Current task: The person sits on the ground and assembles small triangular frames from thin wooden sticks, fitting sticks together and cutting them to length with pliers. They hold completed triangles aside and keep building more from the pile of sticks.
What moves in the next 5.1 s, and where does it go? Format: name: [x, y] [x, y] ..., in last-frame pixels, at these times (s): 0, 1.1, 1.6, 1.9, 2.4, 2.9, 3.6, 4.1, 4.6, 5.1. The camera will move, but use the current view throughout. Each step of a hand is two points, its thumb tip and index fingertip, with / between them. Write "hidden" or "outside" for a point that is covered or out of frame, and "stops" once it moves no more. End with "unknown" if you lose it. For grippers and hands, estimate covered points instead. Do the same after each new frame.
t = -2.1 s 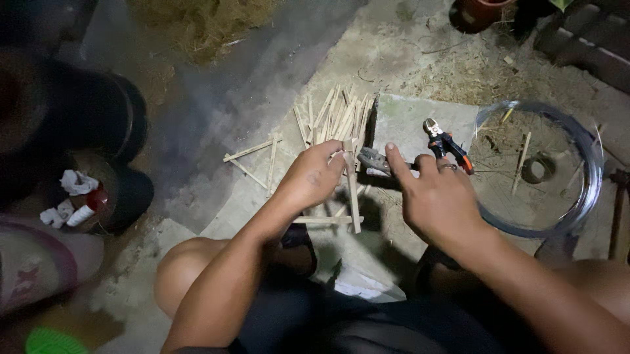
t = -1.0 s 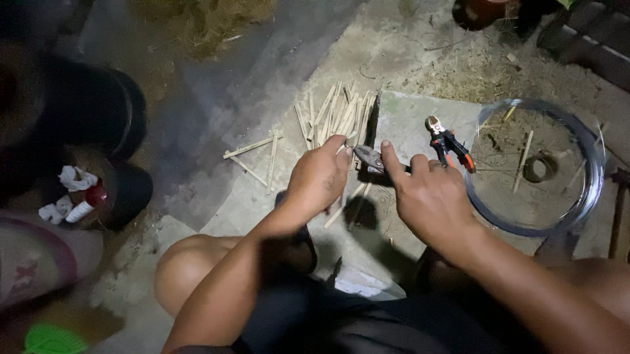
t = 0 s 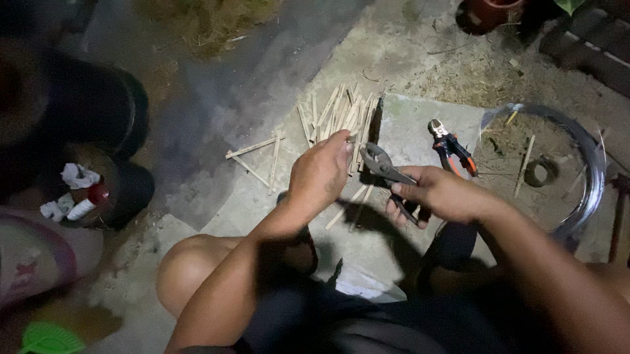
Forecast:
triangular wooden stick frame: [351, 159] [348, 164] [365, 173] [367, 173] [377, 174] [382, 189] [385, 185] [382, 194] [374, 174] [349, 144]
gray metal pliers: [390, 173] [408, 162] stops
orange and black cutting pliers: [448, 145] [448, 145] [446, 145] [460, 110] [403, 158] [392, 160] [397, 156] [391, 163] [413, 146] [399, 165]
left hand: [346, 150]/[346, 133] [348, 138]/[351, 137] [328, 129]/[351, 138] [329, 126]/[355, 139] [346, 129]/[370, 144] [350, 136]/[362, 157] [356, 132]/[365, 158] [352, 139]/[360, 162] [344, 134]/[367, 143] [351, 136]/[367, 125]
right hand: [394, 190]/[382, 192] [409, 171]/[417, 156] [436, 167]/[461, 148] [442, 126]/[435, 124] [410, 182]/[412, 126] [405, 186]/[409, 127] [408, 176]/[407, 136] [404, 180]/[399, 149] [411, 171]/[413, 152] [395, 187]/[414, 141]

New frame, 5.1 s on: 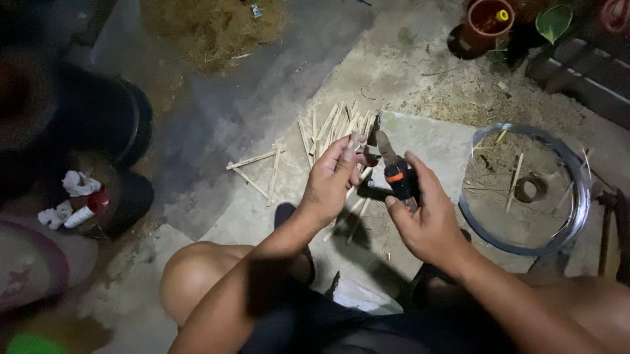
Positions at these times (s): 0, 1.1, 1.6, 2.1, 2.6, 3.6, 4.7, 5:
triangular wooden stick frame: [348, 157] [338, 207] [376, 192] [373, 202] [374, 209] [360, 165] [356, 146] [360, 142]
orange and black cutting pliers: [397, 175] [375, 176] [407, 164] [386, 183] [405, 186] [428, 161] hidden hidden
left hand: [350, 150]/[365, 140] [338, 143]/[358, 151] [346, 150]/[359, 160] [349, 159]/[359, 169] [346, 163]/[350, 178] [307, 137]/[331, 135] [293, 135]/[313, 127] [340, 164]/[330, 158]
right hand: [392, 199]/[410, 156] [382, 208]/[395, 160] [403, 190]/[423, 142] [402, 214]/[399, 172] [404, 206]/[412, 166] [418, 170]/[436, 145] [444, 155]/[418, 143] [432, 153]/[412, 143]

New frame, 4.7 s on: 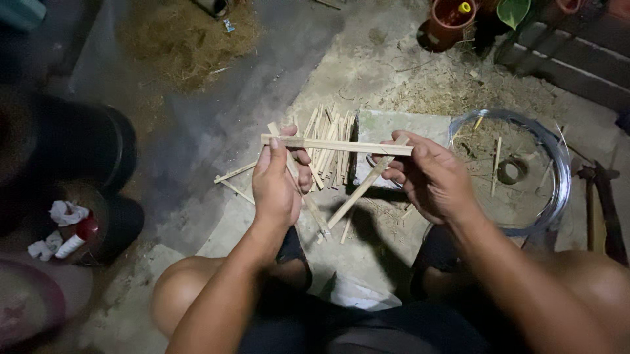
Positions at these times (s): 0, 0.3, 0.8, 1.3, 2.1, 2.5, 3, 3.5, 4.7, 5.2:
triangular wooden stick frame: [337, 146] [341, 142] [312, 173] [309, 170] [309, 172] [306, 174] [285, 172] [261, 154] [264, 158] [280, 157]
short piece of thin wire: hidden hidden hidden hidden hidden hidden hidden hidden [495, 249] [605, 201]
left hand: [273, 142]/[293, 132] [323, 165]/[313, 161] [356, 174]/[365, 173] [352, 173]/[365, 180] [350, 178]/[361, 192] [350, 179]/[355, 197] [331, 177]/[345, 179] [305, 156]/[315, 171] [300, 167]/[302, 188] [322, 169]/[323, 189]
right hand: [421, 145]/[396, 136] [411, 145]/[391, 137] [384, 163]/[367, 157] [381, 167]/[363, 162] [381, 174]/[357, 169] [375, 173]/[357, 172] [360, 178]/[341, 173] outside [517, 229]/[513, 235] [629, 196]/[605, 195]

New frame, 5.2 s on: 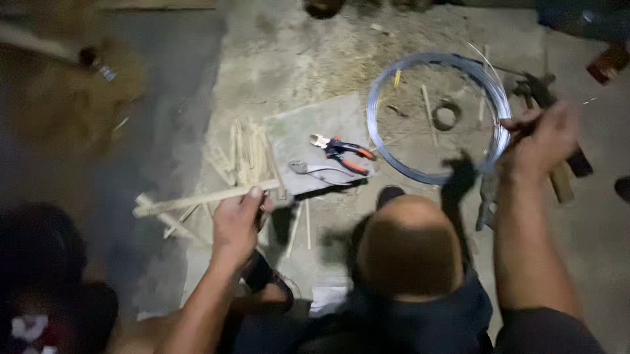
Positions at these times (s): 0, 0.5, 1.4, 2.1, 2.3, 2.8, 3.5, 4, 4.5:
triangular wooden stick frame: [207, 198] [212, 193] [233, 184] [228, 193] [227, 194] [228, 197] [229, 190] [241, 198] [217, 193]
short piece of thin wire: [541, 114] [327, 132] [311, 141] [297, 167] [294, 170] [293, 178] [300, 174] [301, 187] [280, 190]
left hand: [255, 191]/[267, 208] [263, 175]/[283, 191] [278, 167]/[296, 183] [277, 173]/[294, 186] [276, 174]/[293, 187] [277, 176]/[292, 184] [273, 180]/[287, 192] [291, 204]/[299, 212] [287, 193]/[280, 189]
right hand: [562, 101]/[539, 107] [328, 138]/[315, 133] [315, 147]/[319, 160] [304, 166]/[331, 187] [301, 169]/[328, 191] [297, 178]/[325, 198] [309, 179]/[318, 188] [305, 180]/[309, 178] [286, 190]/[298, 186]

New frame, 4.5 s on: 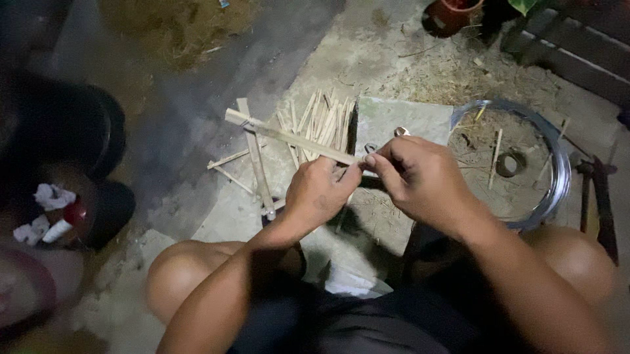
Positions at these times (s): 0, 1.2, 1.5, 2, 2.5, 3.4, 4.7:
triangular wooden stick frame: [300, 141] [299, 147] [300, 137] [300, 141] [320, 158] [289, 143] [317, 185]
short piece of thin wire: [364, 160] [375, 169] [365, 174] [351, 167] [359, 180] [347, 164] [352, 150]
left hand: [360, 167]/[348, 164] [361, 165]/[349, 158] [356, 158]/[352, 159] [342, 148]/[344, 170] [351, 184]/[346, 204] [342, 152]/[345, 166] [347, 163]/[346, 142]
right hand: [372, 162]/[382, 163] [386, 175]/[384, 177] [379, 182]/[375, 179] [363, 180]/[359, 176] [371, 178]/[367, 175] [355, 173]/[354, 166] [357, 148]/[358, 154]

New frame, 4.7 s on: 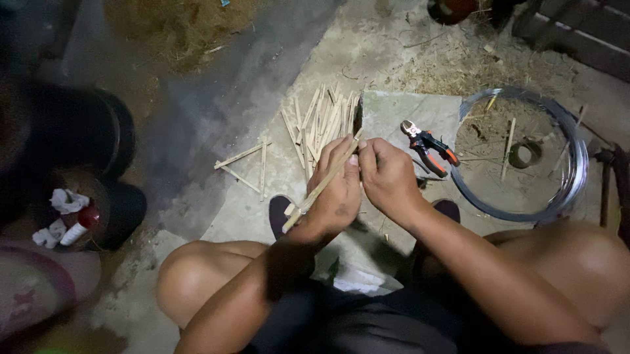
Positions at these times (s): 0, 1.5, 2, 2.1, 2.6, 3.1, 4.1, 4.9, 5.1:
triangular wooden stick frame: [323, 182] [307, 171] [318, 176] [317, 176] [271, 150] [292, 158] [283, 135] [297, 138] [297, 138]
orange and black cutting pliers: [423, 142] [423, 142] [423, 142] [423, 142] [423, 142] [417, 144] [356, 167] [351, 159] [352, 160]
short piece of thin wire: [357, 146] [359, 143] [364, 140] [368, 137] [351, 115] [367, 117] [348, 121] [344, 127] [343, 127]
left hand: [353, 159]/[351, 137] [345, 153]/[347, 137] [352, 157]/[353, 135] [354, 156]/[356, 134] [323, 132]/[324, 120] [334, 131]/[331, 109] [327, 127]/[327, 116] [338, 134]/[335, 123] [337, 132]/[335, 121]
right hand: [362, 143]/[364, 150] [358, 155]/[361, 142] [370, 140]/[376, 142] [373, 137]/[377, 148] [462, 85]/[468, 91] [416, 161]/[438, 138] [366, 190]/[358, 178] [370, 183]/[368, 150] [371, 180]/[368, 154]

